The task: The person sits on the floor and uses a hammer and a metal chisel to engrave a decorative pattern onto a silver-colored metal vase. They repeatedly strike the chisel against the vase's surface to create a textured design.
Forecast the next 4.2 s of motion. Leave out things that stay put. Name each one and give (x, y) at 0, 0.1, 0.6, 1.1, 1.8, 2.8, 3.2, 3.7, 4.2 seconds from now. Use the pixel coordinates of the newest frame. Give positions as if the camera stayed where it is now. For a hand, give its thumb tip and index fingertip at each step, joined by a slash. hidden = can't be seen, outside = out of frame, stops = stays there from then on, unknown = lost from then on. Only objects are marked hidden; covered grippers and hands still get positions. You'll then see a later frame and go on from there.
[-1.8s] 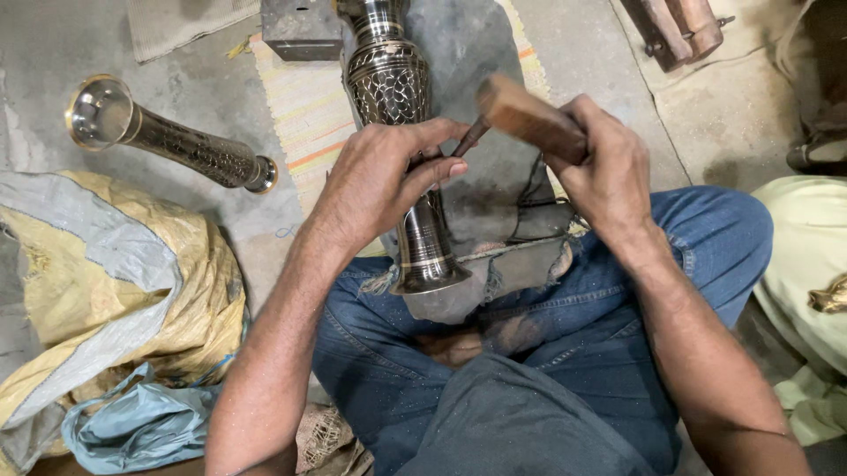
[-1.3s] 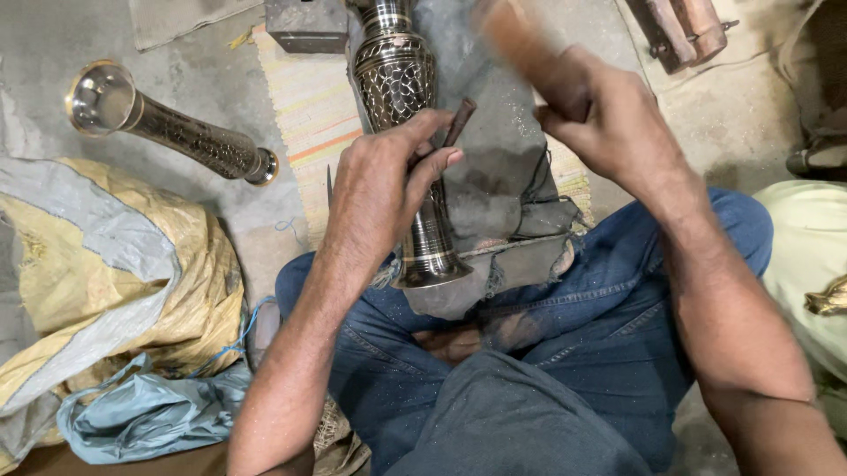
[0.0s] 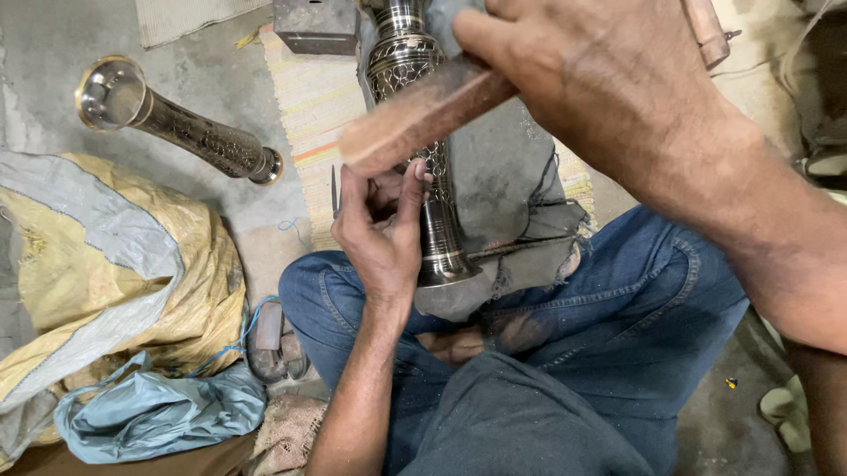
wooden mallet stick: (483, 82) (472, 71) (528, 86) (582, 70) (504, 75) (426, 92) (465, 71) (522, 56) (600, 60)
small metal chisel: (401, 168) (399, 164) (447, 135) (468, 141) (411, 151) (386, 178) (399, 156) (438, 136) (464, 149)
left hand: (414, 169)/(388, 163) (418, 166)/(393, 165) (453, 155)/(436, 124) (471, 170)/(470, 128) (424, 159)/(405, 135) (399, 178)/(377, 172) (416, 162)/(394, 162) (445, 157)/(429, 129) (461, 178)/(469, 138)
right hand: (505, 38)/(504, 42) (517, 39)/(515, 43) (542, 103)/(557, 70) (558, 117)/(583, 99) (518, 86)/(530, 47) (443, 53)/(435, 45) (488, 60)/(484, 31) (539, 104)/(551, 67) (560, 108)/(586, 92)

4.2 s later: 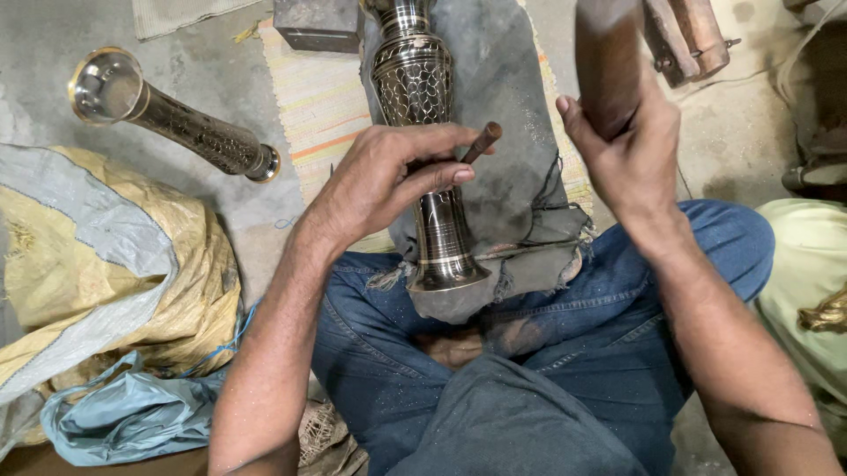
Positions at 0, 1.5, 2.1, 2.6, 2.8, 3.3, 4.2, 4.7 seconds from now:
wooden mallet stick: (609, 66) (411, 70) (422, 94) (464, 85) (513, 99) (623, 147) (535, 114) (475, 74)
small metal chisel: (472, 152) (391, 176) (395, 178) (397, 181) (427, 162) (473, 177) (441, 165) (409, 157)
left hand: (469, 181)/(477, 141) (407, 182)/(390, 169) (410, 179)/(392, 175) (414, 182)/(396, 186) (426, 174)/(419, 137) (462, 201)/(477, 163) (440, 185)/(444, 143) (415, 169)/(410, 136)
right hand: (567, 113)/(593, 97) (441, 68)/(412, 18) (459, 66)/(430, 48) (483, 94)/(485, 46) (528, 125)/(536, 83) (575, 160)/(618, 137) (551, 121)/(569, 99) (508, 83)/(504, 49)

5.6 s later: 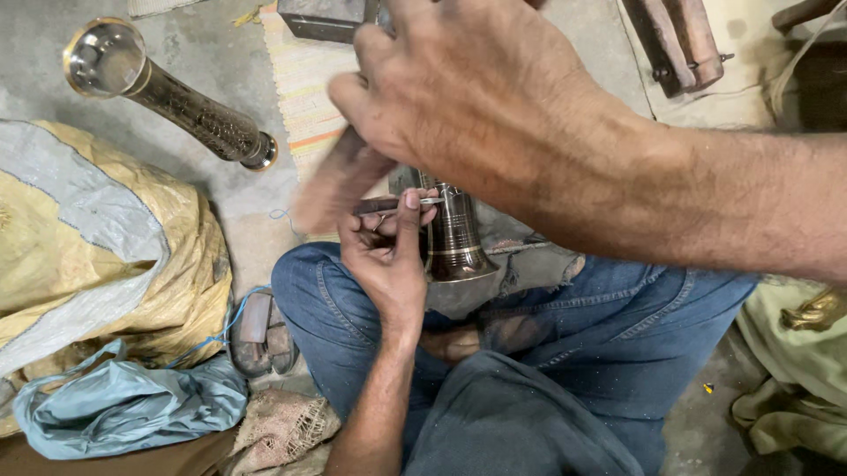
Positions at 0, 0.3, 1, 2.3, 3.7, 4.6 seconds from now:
wooden mallet stick: (390, 132) (451, 121) (513, 164) (622, 202) (575, 99) (522, 106)
small metal chisel: (400, 204) (426, 202) hidden (526, 194) (468, 150) (418, 187)
left hand: (409, 198)/(385, 197) (418, 201)/(401, 192) (397, 214)/(368, 207) (507, 209)/(534, 185) (469, 171)/(462, 130) (432, 188)/(407, 195)
right hand: (439, 89)/(410, 56) (433, 117)/(434, 78) (509, 172)/(511, 141) (581, 241)/(608, 223) (578, 137)/(596, 93) (534, 81)/(537, 64)

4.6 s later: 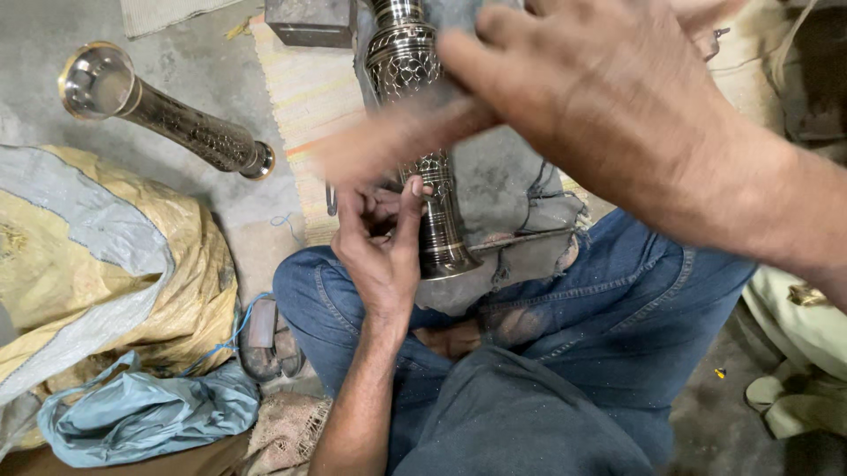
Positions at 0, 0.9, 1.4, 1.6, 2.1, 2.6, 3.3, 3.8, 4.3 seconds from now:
wooden mallet stick: (483, 99) (533, 154) (561, 148) (556, 117) (552, 133) (625, 145) (497, 74) (454, 84) (477, 120)
small metal chisel: (398, 186) hidden hidden (409, 161) (473, 150) (485, 171) (412, 156) (395, 185) (396, 218)
left hand: (413, 187)/(388, 195) (424, 225)/(407, 215) (425, 214)/(407, 208) (418, 178)/(401, 147) (474, 178)/(475, 135) (474, 199)/(489, 163) (426, 169)/(412, 145) (408, 186)/(389, 186) (407, 205)/(392, 200)
right hand: (493, 73)/(493, 55) (530, 135)/(536, 111) (553, 138)/(554, 118) (556, 119)/(575, 98) (554, 162)/(569, 134) (573, 160)/(599, 141) (519, 90)/(514, 53) (459, 66)/(445, 48) (471, 111)/(453, 77)

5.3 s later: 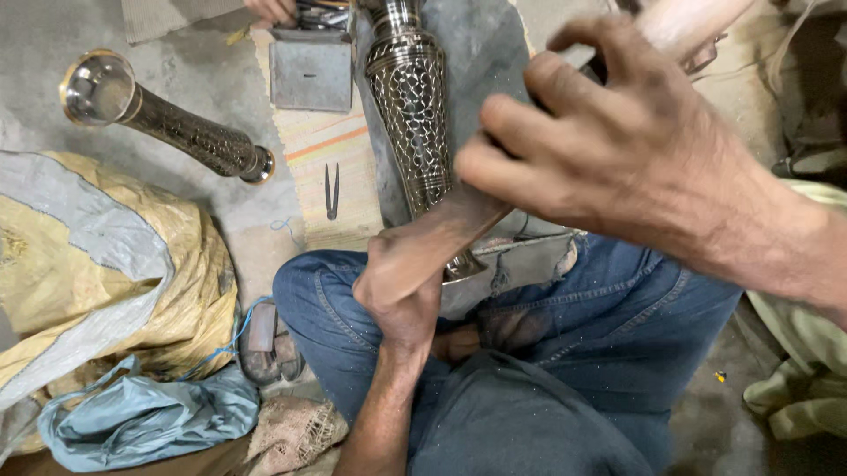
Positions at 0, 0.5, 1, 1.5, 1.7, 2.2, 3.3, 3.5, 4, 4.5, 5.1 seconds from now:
wooden mallet stick: (529, 161) (546, 139) (562, 148) (556, 159) (549, 145) (474, 79) (553, 152) (568, 176) (611, 205) (579, 153) (412, 100)
small metal chisel: (389, 197) (385, 182) (476, 172) (476, 184) (460, 178) (403, 181) (475, 167) (490, 182) (502, 200) (381, 167) (391, 201)
left hand: (436, 243)/(412, 240) (400, 198)/(385, 177) (472, 199)/(473, 160) (476, 203)/(482, 168) (463, 197)/(462, 159) (420, 195)/(401, 172) (475, 195)/(471, 164) (486, 205)/(487, 173) (492, 221)/(503, 190) (407, 183)/(388, 151) (406, 198)/(381, 206)
right hand: (492, 152)/(510, 140) (560, 135)/(563, 112) (562, 177)/(575, 141) (567, 163)/(591, 150) (556, 153)/(583, 134) (493, 93)/(493, 62) (561, 179)/(572, 152) (567, 204)/(585, 172) (574, 245)/(601, 219) (561, 194)/(588, 174) (418, 88)/(416, 61)

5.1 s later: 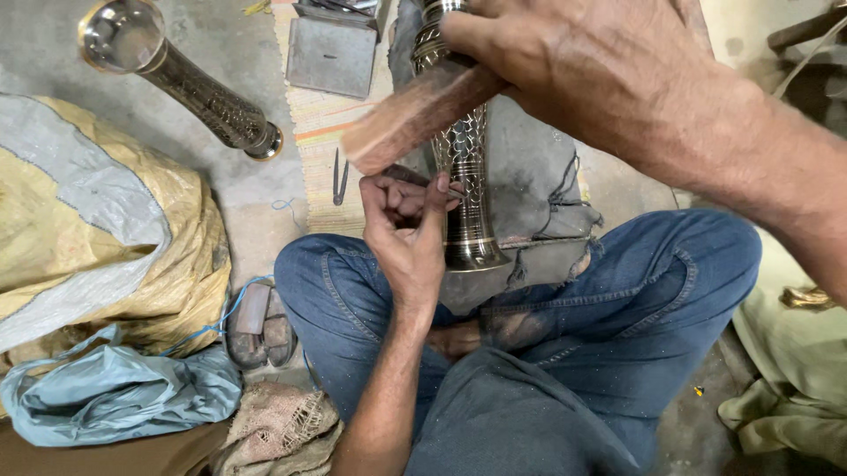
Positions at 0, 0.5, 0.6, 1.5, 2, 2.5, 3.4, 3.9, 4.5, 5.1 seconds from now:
wooden mallet stick: (476, 77) (499, 64) (534, 76) (593, 106) (593, 153) (595, 126) (522, 94) (465, 69) (532, 68) (593, 124)
small metal chisel: (423, 182) (440, 166) (445, 163) (489, 144) (512, 174) (493, 160) (439, 182) (425, 177) (448, 160) (497, 171)
left hand: (439, 181)/(412, 186) (454, 176)/(431, 162) (460, 172)/(436, 161) (496, 172)/(493, 131) (508, 196)/(526, 153) (489, 181)/(491, 139) (447, 182)/(427, 167) (442, 181)/(421, 171) (461, 177)/(452, 141) (491, 198)/(499, 155)
right hand: (483, 65)/(490, 37) (535, 63)/(526, 33) (547, 67)/(546, 42) (588, 140)/(615, 117) (598, 149)/(626, 130) (588, 148)/(610, 127) unknown

